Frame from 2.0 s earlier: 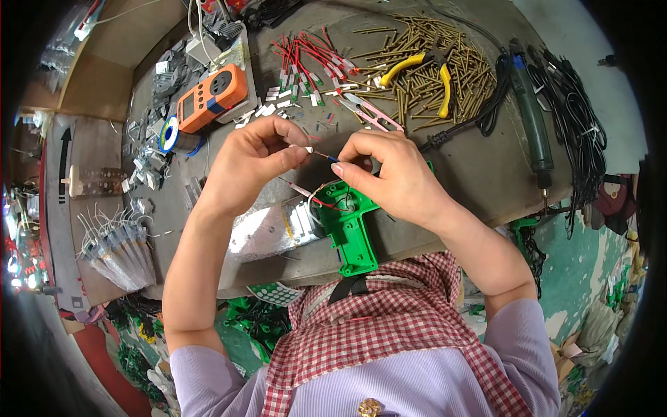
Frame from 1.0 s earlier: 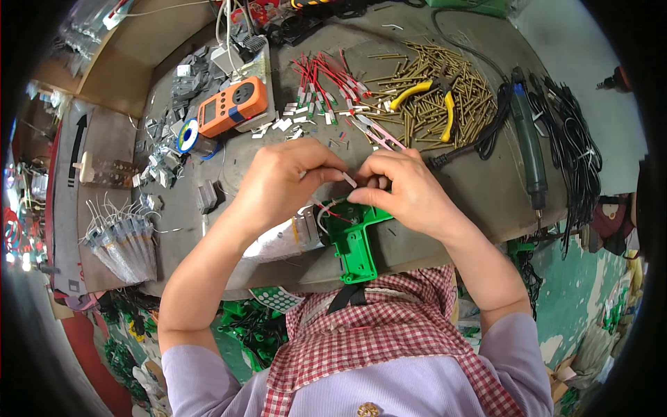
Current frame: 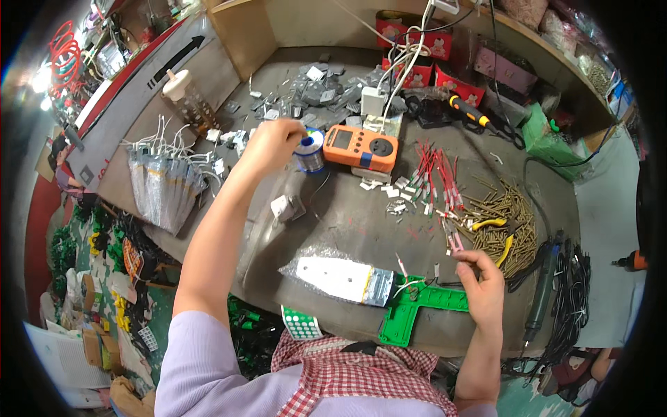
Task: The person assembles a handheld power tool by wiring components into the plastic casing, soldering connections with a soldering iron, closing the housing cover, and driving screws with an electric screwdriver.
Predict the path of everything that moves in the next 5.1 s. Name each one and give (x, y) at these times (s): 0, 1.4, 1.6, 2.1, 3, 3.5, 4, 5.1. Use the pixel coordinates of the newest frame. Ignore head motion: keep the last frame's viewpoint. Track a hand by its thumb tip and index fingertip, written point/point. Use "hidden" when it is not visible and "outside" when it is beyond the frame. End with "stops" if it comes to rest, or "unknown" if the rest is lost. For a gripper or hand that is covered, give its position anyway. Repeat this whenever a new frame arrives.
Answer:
green plastic tool casing with metal heating plate: (409, 295) (409, 295) (409, 295) (405, 295) (398, 293) (393, 296) (393, 293) (401, 304)
finned metal heat sink: hidden (359, 336) (377, 348) (391, 331) (385, 328) (382, 328) stops
left hand: (299, 144)/(303, 136) (368, 315)/(380, 311) (360, 328)/(380, 322) (370, 312)/(384, 265) (365, 308)/(383, 265) (367, 302)/(385, 265) (368, 297)/(382, 260) (226, 163)/(227, 158)
right hand: (457, 267)/(457, 257) (368, 358)/(342, 341) (386, 364)/(379, 336) (385, 352)/(402, 324) (388, 348)/(399, 321) (387, 344)/(389, 320) (358, 363)/(360, 327) (338, 299)/(340, 290)

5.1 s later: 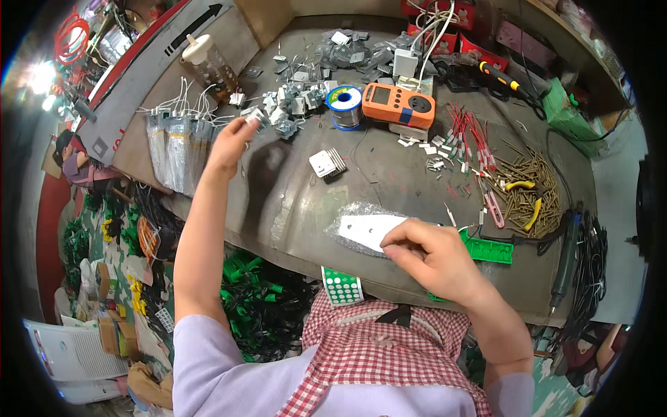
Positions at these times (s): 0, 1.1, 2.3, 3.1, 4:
green plastic tool casing with metal heating plate: (466, 246) (466, 246) (449, 249) (444, 249) (450, 246)
metal and white ceramic thermostat: (253, 118) (485, 159) hidden hidden (459, 305)
left hand: (259, 122)/(257, 119) (346, 157)/(363, 144) (404, 260)/(433, 212) (402, 260)/(414, 203) (411, 271)/(428, 241)
right hand: (393, 253)/(393, 243) (493, 134)/(469, 142) (494, 290)/(494, 273) (458, 274)/(451, 264) (456, 320)/(471, 277)

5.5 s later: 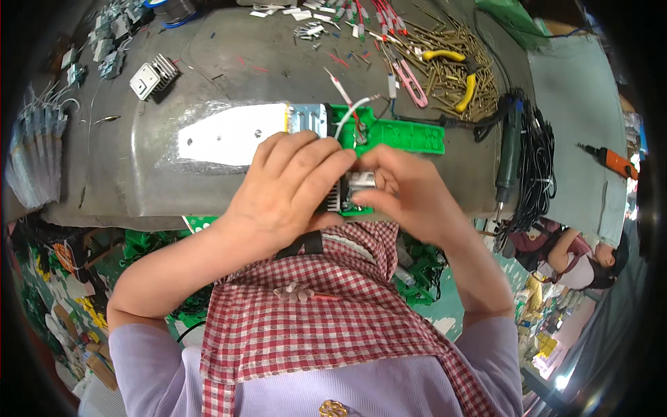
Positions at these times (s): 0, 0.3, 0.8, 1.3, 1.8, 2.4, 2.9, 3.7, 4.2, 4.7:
yellow and black soldering iron: hidden outside outside outside outside (485, 30) (484, 26) (465, 14) (452, 2) outside
thin silver solder wire: hidden hidden (204, 7) (329, 28) (345, 65) (362, 68) (360, 64) (355, 93) (358, 94) (312, 75)
left hand: (331, 219)/(350, 155) (300, 178)/(306, 137) (169, 13)/(176, 3) (289, 35)/(306, 1) (324, 69)/(325, 55) (340, 67)/(344, 51) (338, 65)/(345, 50) (343, 89)/(336, 80) (349, 95)/(347, 85) (297, 79)/(295, 69)
right hand: (357, 206)/(362, 174) (364, 196)/(375, 169) (380, 136)/(388, 107) (347, 36)/(375, 36) outside (499, 20)/(479, 20) (498, 16)/(479, 17) outside/(457, 4) outside outside

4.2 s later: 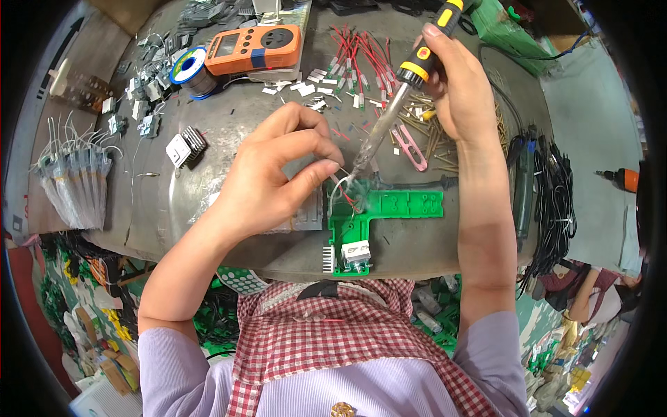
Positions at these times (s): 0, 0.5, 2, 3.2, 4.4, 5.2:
yellow and black soldering iron: (420, 60) (417, 49) (464, 138) (483, 167) (451, 167) (445, 166)
thin silver solder wire: (343, 170) (306, 153) (319, 223) hidden (331, 238) (334, 236)
left hand: (334, 171)/(332, 162) (293, 158)/(291, 149) (301, 224)/(302, 216) (140, 215)/(140, 215) (311, 244)/(318, 236) (310, 238)/(323, 232)
right hand: (434, 32)/(423, 48) (429, 25)/(416, 39) (489, 113)/(465, 114) (506, 146)/(484, 137) (482, 146)/(458, 139) (475, 142)/(449, 138)

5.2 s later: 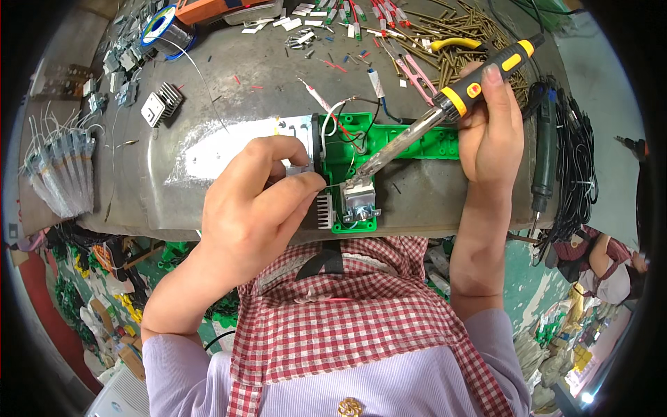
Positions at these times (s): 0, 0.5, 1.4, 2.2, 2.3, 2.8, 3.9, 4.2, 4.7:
yellow and black soldering iron: (464, 95) (461, 93) (458, 97) (462, 100) (479, 100) (475, 101) (471, 105) stops
thin silver solder wire: (331, 186) (332, 190) (226, 107) stops
red wire with white sleeve: (319, 99) (319, 99) (338, 146) (340, 148) (340, 148) (339, 147) hidden hidden (337, 153)
left hand: (302, 190)/(316, 179) (288, 179)/(289, 169) (328, 174)/(334, 163) stops
right hand: (497, 72)/(464, 68) (485, 69)/(467, 70) (485, 73)/(464, 73) (490, 76)/(471, 79) (502, 83)/(478, 80) (502, 86)/(480, 83) (499, 89)/(474, 86) stops

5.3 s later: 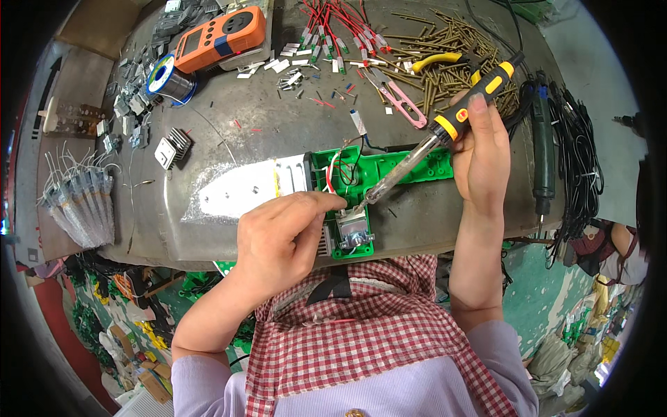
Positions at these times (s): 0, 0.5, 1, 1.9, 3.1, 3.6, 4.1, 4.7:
thin silver solder wire: (230, 152) (317, 219) (334, 213) (230, 153) stops
blue wire with white insulating sleeve: (359, 123) (359, 123) (359, 123) (359, 123) (347, 188) (352, 174) stops
left hand: (314, 214)/(332, 205) (289, 226)/(296, 215) (307, 221)/(315, 210) (352, 228)/(328, 149) (337, 193)/(347, 178) (338, 198)/(344, 187) (339, 201)/(342, 190) (338, 203)/(341, 192)

